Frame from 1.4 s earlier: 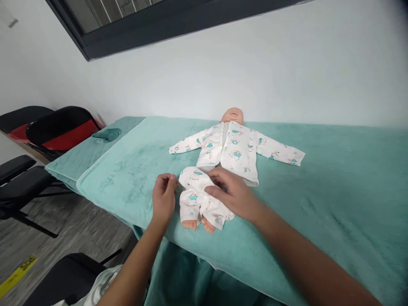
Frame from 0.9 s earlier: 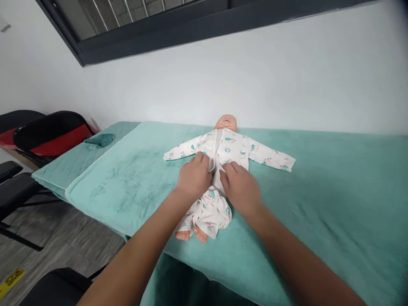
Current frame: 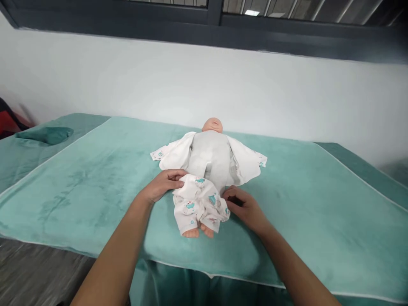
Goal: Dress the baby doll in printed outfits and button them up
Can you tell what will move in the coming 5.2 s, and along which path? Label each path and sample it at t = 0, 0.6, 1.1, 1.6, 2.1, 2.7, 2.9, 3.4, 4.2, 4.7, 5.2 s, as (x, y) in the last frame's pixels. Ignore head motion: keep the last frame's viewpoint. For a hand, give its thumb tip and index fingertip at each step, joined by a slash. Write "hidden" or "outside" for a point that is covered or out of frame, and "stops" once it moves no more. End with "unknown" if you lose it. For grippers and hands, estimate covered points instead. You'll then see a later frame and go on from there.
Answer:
white printed baby pants: (199, 204) (196, 213) (196, 217) (197, 218) (209, 206) (210, 208) (211, 206) (206, 193) (210, 196) (213, 198) (214, 199)
left hand: (187, 183)/(189, 179) (181, 197)/(183, 199) (179, 211)/(177, 205) (177, 217)/(177, 206) (186, 211)/(187, 206) (192, 206)/(186, 203) (197, 206)/(190, 202) (190, 174)/(182, 183) (193, 173)/(195, 164) (194, 173)/(195, 173) (200, 180)/(198, 177)
right hand: (225, 202)/(225, 203) (221, 222)/(221, 219) (222, 232)/(217, 227) (216, 240)/(224, 239) (226, 179)/(233, 186) (229, 188)/(232, 189) (230, 182)/(233, 185) (228, 169)/(231, 169) (230, 175)/(225, 167) (237, 172)/(236, 165) (235, 169)/(235, 168)

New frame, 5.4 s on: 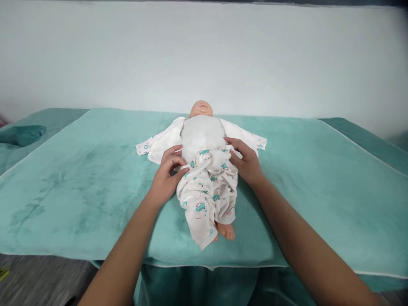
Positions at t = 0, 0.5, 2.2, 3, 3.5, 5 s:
white printed baby pants: (207, 191) (203, 178) (205, 179) (207, 176) (208, 178) (207, 169)
left hand: (188, 168)/(184, 169) (180, 137)/(176, 136) unknown
right hand: (227, 153)/(225, 152) (219, 130)/(224, 138) (218, 145)/(214, 143) (225, 129)/(225, 136) (213, 126)/(217, 130) (224, 136)/(220, 137)

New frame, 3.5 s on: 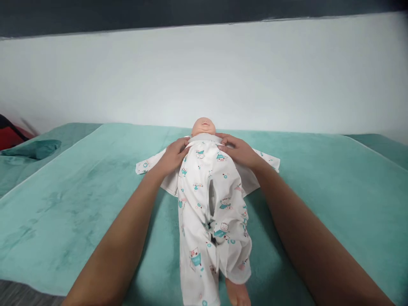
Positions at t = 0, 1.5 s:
white printed baby pants: (212, 208) (212, 194)
right hand: (218, 148)/(224, 152) (232, 157)/(227, 157)

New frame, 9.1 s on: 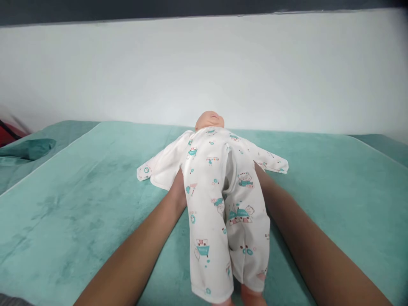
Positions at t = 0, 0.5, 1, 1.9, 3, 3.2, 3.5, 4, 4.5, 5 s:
white printed baby pants: (224, 200) (224, 197) (224, 194) (224, 207) (228, 240) (224, 239) (220, 218) (224, 243) (219, 223) (219, 223)
baby doll: (219, 162) (218, 159) (216, 156) (214, 177) stops

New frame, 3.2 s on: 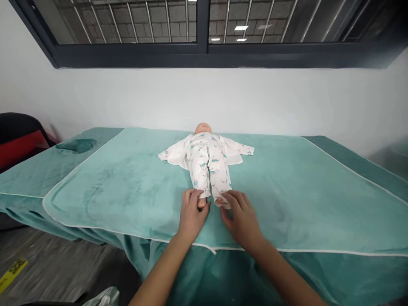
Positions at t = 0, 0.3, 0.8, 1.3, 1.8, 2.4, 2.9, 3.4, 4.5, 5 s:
white printed baby shirt: (205, 149) (205, 149) (205, 149) (204, 150) (204, 149) (204, 153) (205, 155) (201, 158) (208, 166) (209, 166)
left hand: (205, 203)/(204, 193) (202, 205)/(203, 191) (197, 207)/(201, 195) (193, 172)/(194, 167) (194, 171)/(196, 169) (186, 171)/(187, 172) (172, 161)/(170, 163) (176, 157)/(173, 160) (199, 131)/(202, 135) (200, 129)/(201, 132)
right hand: (224, 207)/(220, 199) (211, 196)/(205, 195) (209, 208)/(208, 211) (224, 166)/(221, 166) (226, 166)/(225, 167) (237, 178)/(236, 181) (235, 159)/(239, 158) (211, 131)/(215, 139) (210, 137)/(207, 135) (208, 136)/(207, 134)

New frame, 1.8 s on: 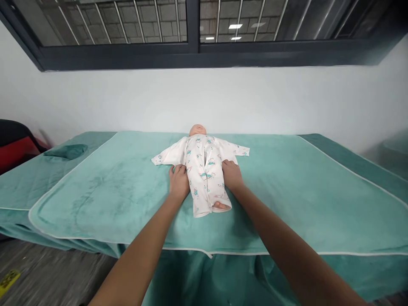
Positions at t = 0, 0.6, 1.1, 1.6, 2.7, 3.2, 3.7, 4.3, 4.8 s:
white printed baby shirt: (200, 151) (200, 155) (200, 156) (196, 160) (204, 167) stops
left hand: (189, 175)/(191, 173) (180, 176)/(181, 177) (166, 166)/(165, 167) (169, 162)/(167, 165) (193, 134)/(196, 138) (194, 132)/(195, 134) (197, 132)/(197, 134) (197, 131)/(199, 133) (199, 134)/(200, 134)
right hand: (222, 169)/(220, 170) (233, 180)/(232, 184) (230, 161)/(235, 160) (204, 134)/(209, 142) (204, 139)/(201, 137) (202, 138)/(201, 136) (198, 137)/(198, 133) (200, 136)/(199, 134) (202, 136)/(199, 134)

